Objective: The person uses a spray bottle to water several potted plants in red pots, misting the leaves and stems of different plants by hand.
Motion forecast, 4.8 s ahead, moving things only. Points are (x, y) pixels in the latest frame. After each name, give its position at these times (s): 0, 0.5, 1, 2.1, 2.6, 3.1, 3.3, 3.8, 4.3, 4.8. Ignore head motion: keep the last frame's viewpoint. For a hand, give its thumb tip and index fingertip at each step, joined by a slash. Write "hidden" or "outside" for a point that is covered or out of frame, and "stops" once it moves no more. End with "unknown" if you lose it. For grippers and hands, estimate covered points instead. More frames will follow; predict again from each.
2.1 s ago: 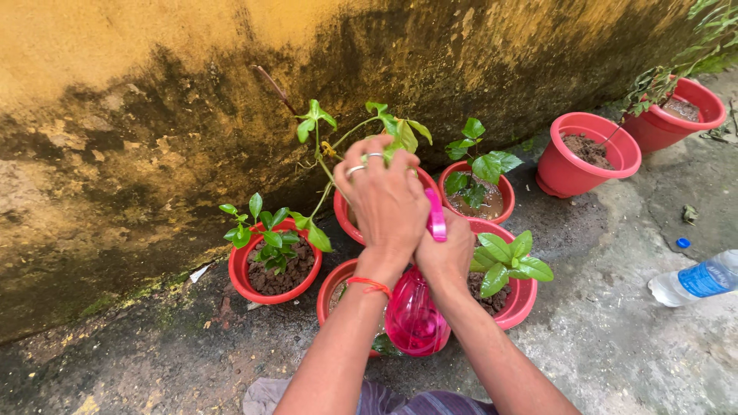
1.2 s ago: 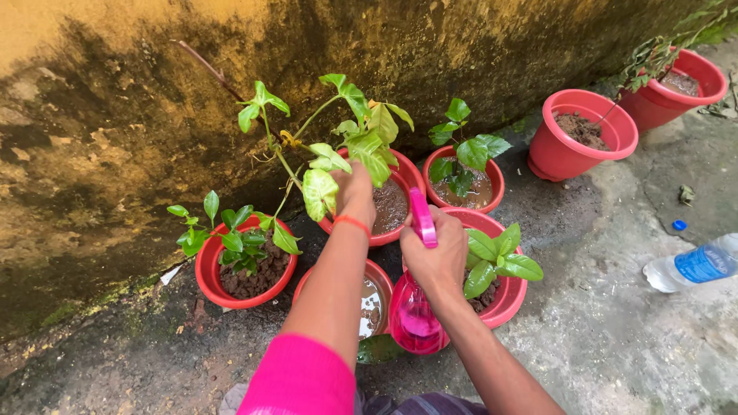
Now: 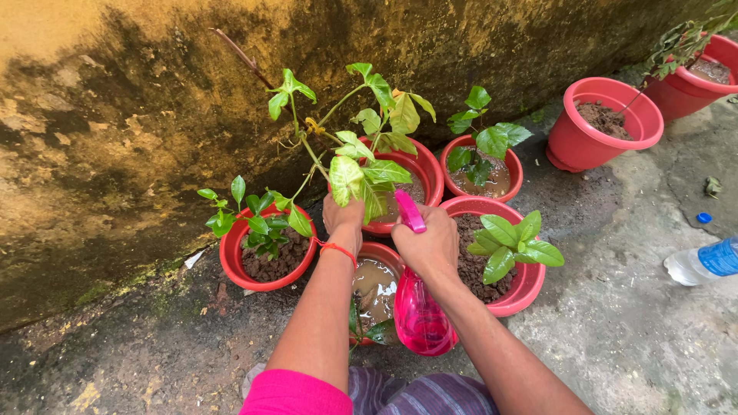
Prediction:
pink spray bottle: (421, 295) (418, 298) (411, 301) (414, 308) (421, 307) (419, 301) (424, 307) (465, 349) (468, 372) (451, 363)
left hand: (356, 188)/(341, 193) (358, 195)/(350, 194) (308, 208)/(285, 182) (333, 179)/(348, 192) (340, 178)/(347, 202) (345, 182)/(349, 195) (340, 191)/(347, 195) (342, 274)/(313, 269) (351, 291)/(354, 299) (349, 283)/(351, 282)
right hand: (404, 222)/(398, 227) (399, 227)/(395, 231) (387, 230)/(382, 231) (380, 239)/(374, 244) (392, 236)/(386, 237) (389, 231)/(385, 234) (392, 238)/(389, 243) (419, 294)/(419, 292) (420, 319)/(423, 317) (400, 310)/(397, 304)

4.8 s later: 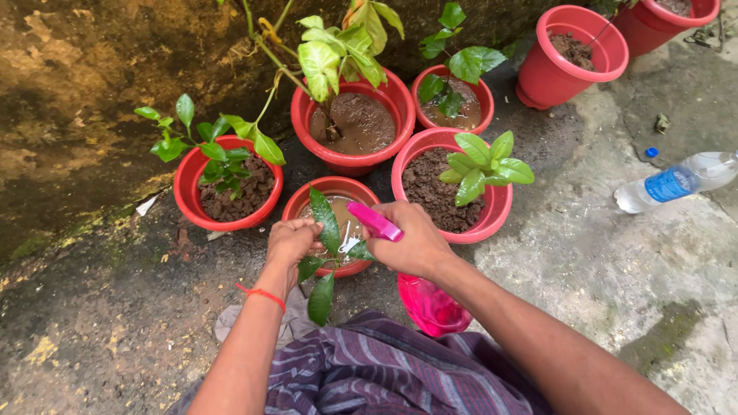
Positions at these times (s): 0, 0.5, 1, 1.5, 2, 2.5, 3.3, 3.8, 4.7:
pink spray bottle: (427, 288) (438, 298) (441, 297) (432, 300) (435, 294) (451, 290) (456, 294) (450, 288) (451, 293)
left hand: (321, 224)/(323, 223) (327, 219)/(331, 223) (311, 236)/(308, 239) (280, 258)/(295, 257) (294, 233)/(306, 238) (356, 262)/(337, 225) (355, 223)/(351, 223) (339, 219)/(336, 214) (326, 239)/(339, 251)
right hand: (375, 241)/(372, 236) (383, 257)/(381, 254) (385, 248)/(386, 251) (371, 259)/(371, 260) (379, 261)/(372, 259) (395, 241)/(395, 245) (400, 245)/(396, 248) (399, 229)/(398, 236) (388, 242)/(387, 250)

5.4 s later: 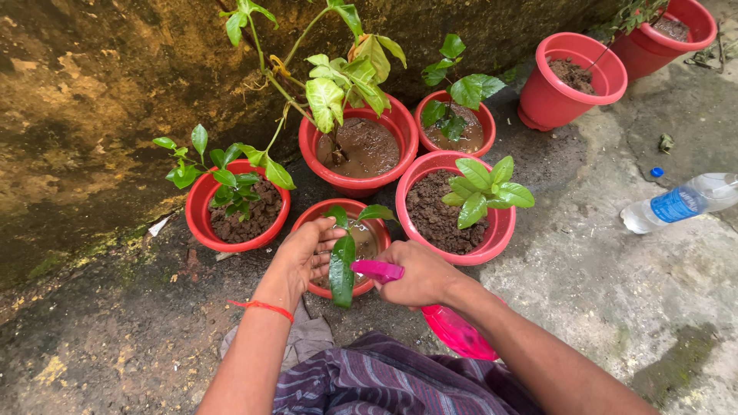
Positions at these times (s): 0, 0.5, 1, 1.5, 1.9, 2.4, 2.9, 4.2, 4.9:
pink spray bottle: (445, 317) (442, 311) (382, 293) (357, 285) (364, 282) (382, 283) (373, 277) (373, 259) (378, 256)
left hand: (331, 219)/(344, 233) (335, 225)/(344, 237) (316, 228)/(323, 236) (268, 184)/(276, 184) (265, 164)/(270, 160) (270, 175)/(282, 172) (275, 176)/(285, 172) (298, 172)/(287, 167) (314, 116)/(337, 116)
right hand: (383, 287)/(386, 293) (382, 268)/(383, 273) (334, 241)/(338, 239) (312, 232)/(314, 229) (324, 226)/(326, 227) (336, 228)/(339, 229) (334, 214)/(337, 216) (352, 192)/(353, 195) (350, 194)/(352, 195)

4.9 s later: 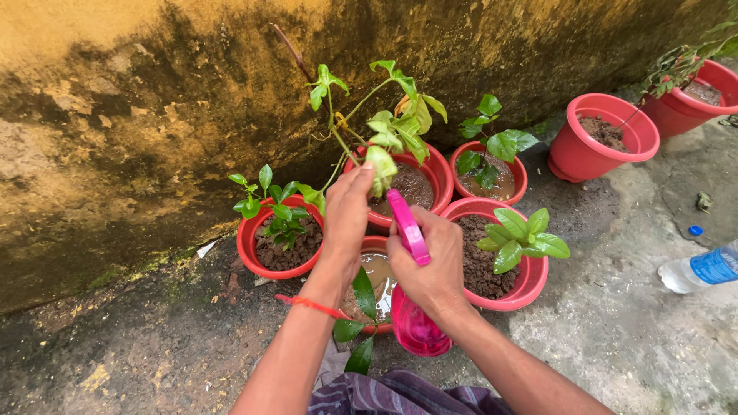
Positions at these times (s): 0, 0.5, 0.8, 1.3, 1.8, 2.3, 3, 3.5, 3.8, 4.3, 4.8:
pink spray bottle: (419, 295) (418, 294) (424, 291) (419, 292) (406, 288) (404, 286) (381, 267) (406, 268) (413, 269) (415, 276) (410, 278)
left hand: (367, 165)/(386, 165) (363, 133)/(366, 146) (397, 134)/(386, 153) (377, 152)/(383, 165) (328, 120)/(330, 132) (316, 80)/(339, 106) (332, 117)/(342, 150) (393, 107)/(374, 116) (397, 93)/(379, 81) (374, 123)/(375, 126) (389, 135)/(380, 129)
right hand: (397, 235)/(397, 237) (400, 229)/(401, 230) (410, 222)/(411, 223) (400, 226)/(400, 229) (389, 225)/(390, 226) (386, 220)/(387, 222) (370, 204)/(369, 205) (404, 205)/(402, 203) (410, 205)/(409, 205) (411, 208)/(410, 209) (400, 211)/(399, 214)

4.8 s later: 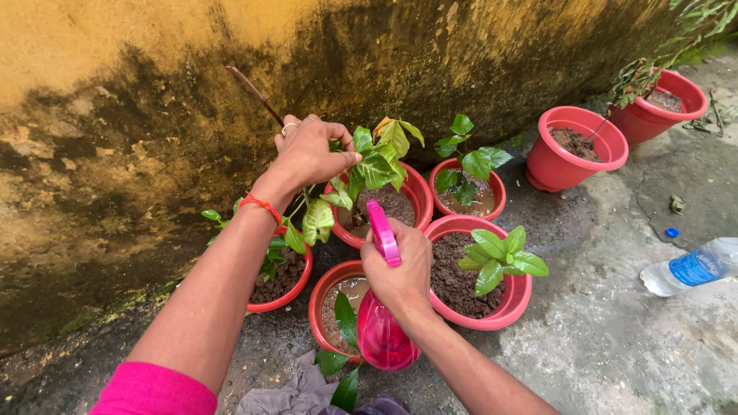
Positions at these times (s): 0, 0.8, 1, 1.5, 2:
pink spray bottle: (387, 309) (389, 317) (386, 325) (384, 337) (402, 342)
left hand: (358, 163)/(349, 157) (341, 145)/(318, 97) (270, 157)/(231, 139) (313, 244)/(312, 227) (322, 222)/(329, 222)
right hand: (372, 241)/(372, 244) (368, 251)/(370, 252) (361, 262)/(362, 262) (351, 274)/(351, 274) (368, 281)/(366, 280)

